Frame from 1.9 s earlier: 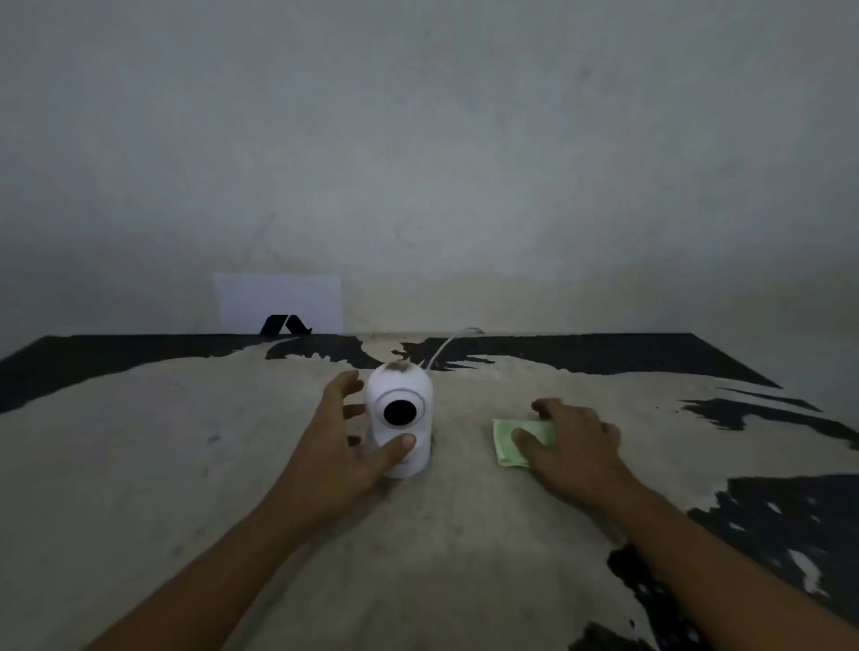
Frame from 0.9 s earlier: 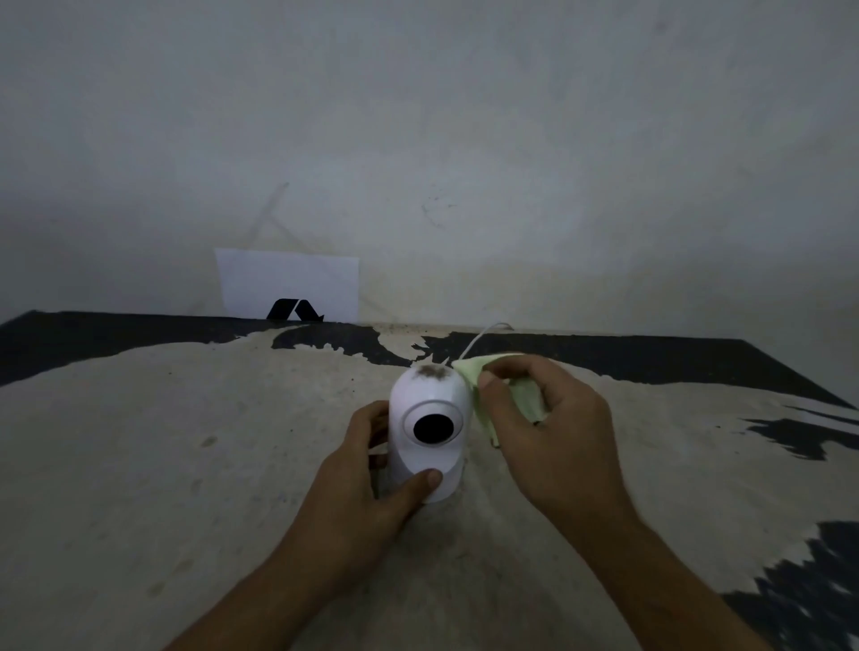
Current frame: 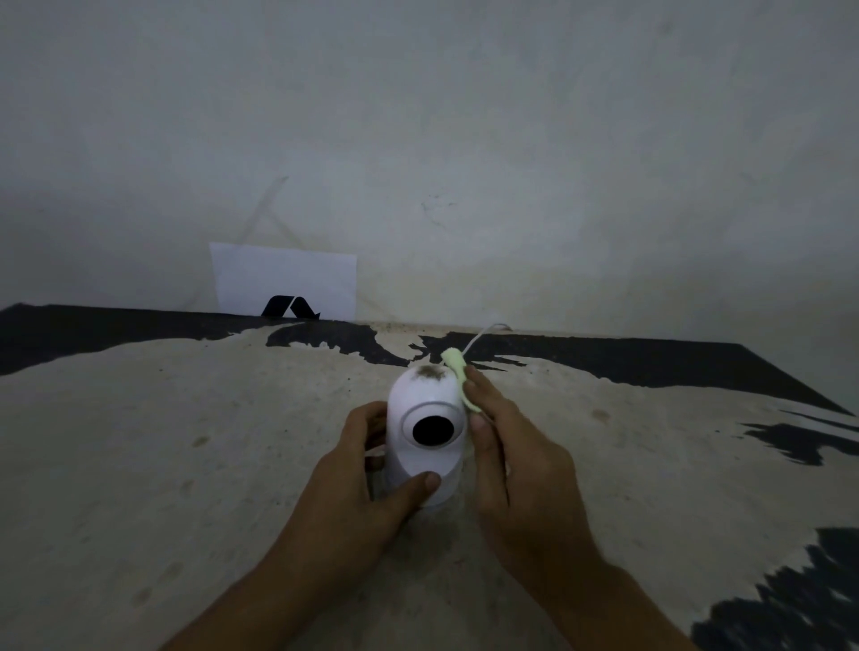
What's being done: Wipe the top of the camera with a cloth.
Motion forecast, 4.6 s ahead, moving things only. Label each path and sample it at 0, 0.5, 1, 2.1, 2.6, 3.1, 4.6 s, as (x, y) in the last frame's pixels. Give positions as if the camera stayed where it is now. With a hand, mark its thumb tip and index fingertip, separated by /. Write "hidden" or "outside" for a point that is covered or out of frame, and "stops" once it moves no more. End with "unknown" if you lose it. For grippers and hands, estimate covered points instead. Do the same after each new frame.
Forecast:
light green cloth: (460, 377) (485, 415) (461, 389) (461, 408) (426, 421) (487, 440) (481, 400)
right hand: (474, 422)/(467, 381) (491, 420)/(472, 388) (472, 428)/(460, 386) (443, 443)/(442, 403) (431, 452)/(435, 416) (475, 428)/(478, 428) (487, 420)/(485, 379)

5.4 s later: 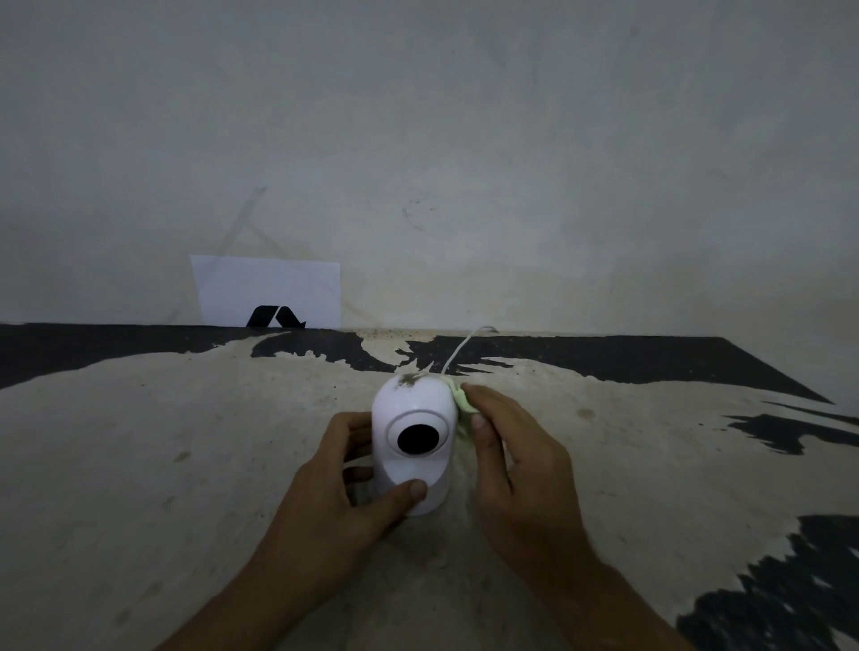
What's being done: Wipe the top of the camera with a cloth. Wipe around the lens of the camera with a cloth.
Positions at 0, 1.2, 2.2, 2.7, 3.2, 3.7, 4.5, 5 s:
light green cloth: (462, 403) (459, 392) (415, 391) (424, 382) (450, 391) (449, 387) (430, 426) (451, 441)
right hand: (483, 421)/(468, 382) (470, 408)/(445, 384) (429, 438)/(420, 392) (449, 409)/(431, 374) (475, 405)/(446, 382) (472, 414)/(452, 379) (431, 460)/(425, 428) (443, 462)/(443, 441)

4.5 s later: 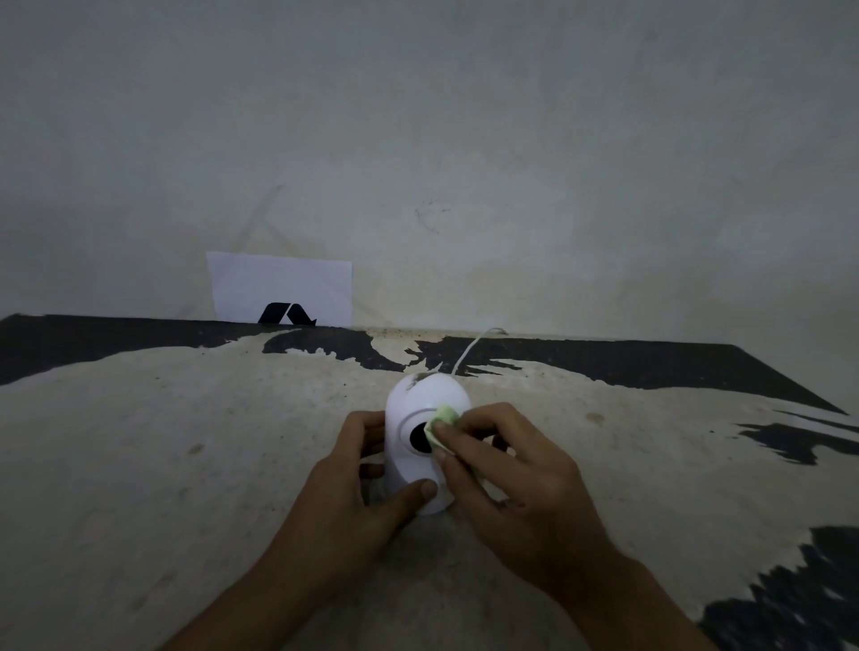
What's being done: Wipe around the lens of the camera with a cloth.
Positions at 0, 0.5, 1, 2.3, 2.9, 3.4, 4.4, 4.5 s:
light green cloth: (442, 425) (462, 441) (453, 442) (466, 474) (480, 473) (458, 501) (470, 402) (464, 402)
right hand: (443, 459)/(437, 427) (454, 461)/(454, 441) (453, 452)/(453, 428) (441, 473)/(447, 464) (452, 470)/(456, 465) (439, 501)/(439, 494) (492, 413)/(476, 391) (486, 419)/(474, 399)

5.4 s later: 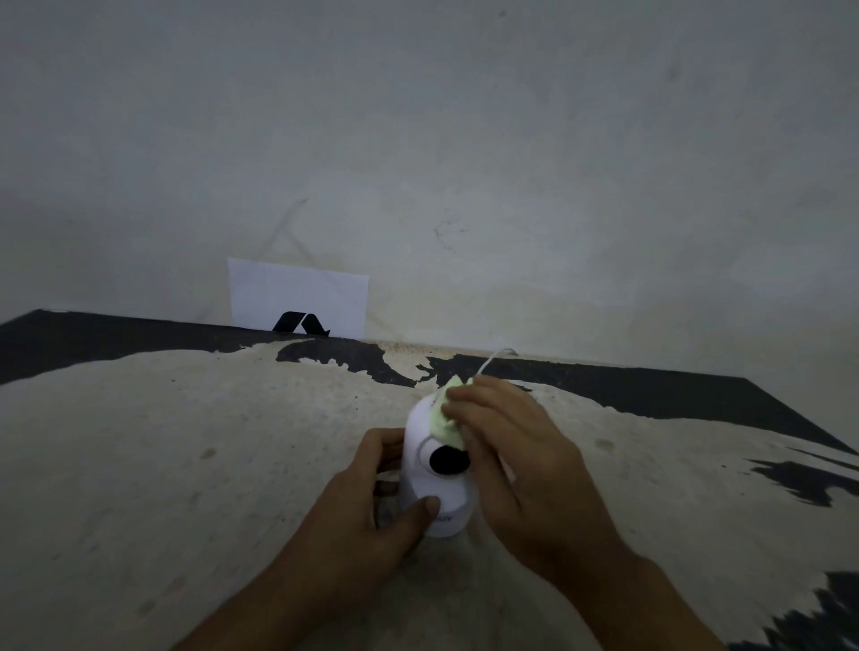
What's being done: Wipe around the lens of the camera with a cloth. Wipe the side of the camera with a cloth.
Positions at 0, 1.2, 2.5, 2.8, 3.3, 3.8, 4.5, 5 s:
light green cloth: (446, 415) (435, 405) (432, 439) (407, 436) (416, 385) (439, 396) (426, 390) (399, 478)
left hand: (450, 498)/(431, 434) (450, 494)/(425, 429) (411, 468)/(404, 422) (424, 455)/(411, 430) (422, 396)/(417, 350) (448, 393)/(448, 366) (412, 390)/(425, 381) (397, 434)/(411, 434)
right hand: (468, 437)/(449, 405) (447, 383)/(423, 388) (461, 461)/(451, 428) (437, 480)/(441, 427) (415, 495)/(475, 404) (419, 485)/(473, 413) stops

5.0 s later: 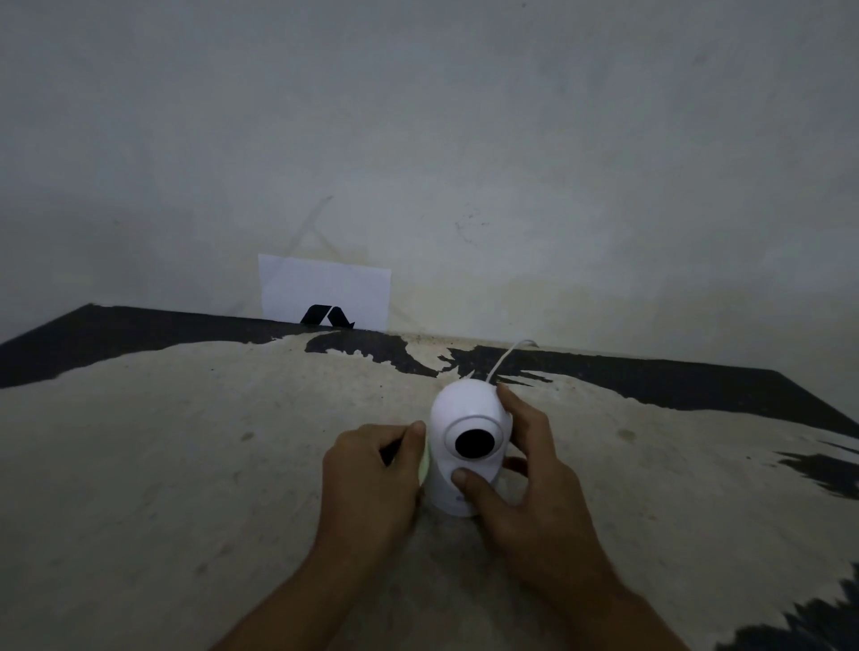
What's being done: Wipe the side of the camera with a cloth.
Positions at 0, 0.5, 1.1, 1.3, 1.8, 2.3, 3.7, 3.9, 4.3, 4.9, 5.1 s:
light green cloth: (424, 460) (434, 455) (442, 405) (479, 389) (468, 372) (433, 440) (411, 460) (392, 437) (447, 470) (672, 577) (742, 626)
left hand: (422, 419)/(435, 419) (422, 427)/(424, 438) (446, 386)/(448, 374) (497, 375)/(498, 363) (466, 353)/(464, 364) (434, 420)/(431, 408) (411, 441)/(415, 434) (387, 416)/(386, 402) (437, 455)/(433, 432) (632, 540)/(615, 499) (703, 599)/(710, 527)
right hand: (445, 472)/(492, 395) (449, 473)/(491, 397) (450, 471)/(494, 392) (449, 470)/(494, 395) (450, 471)/(495, 411) (452, 475)/(498, 408) (455, 477)/(503, 406) (461, 480)/(502, 407) (530, 445)/(526, 418) (709, 586)/(686, 540) (759, 589)/(731, 561)

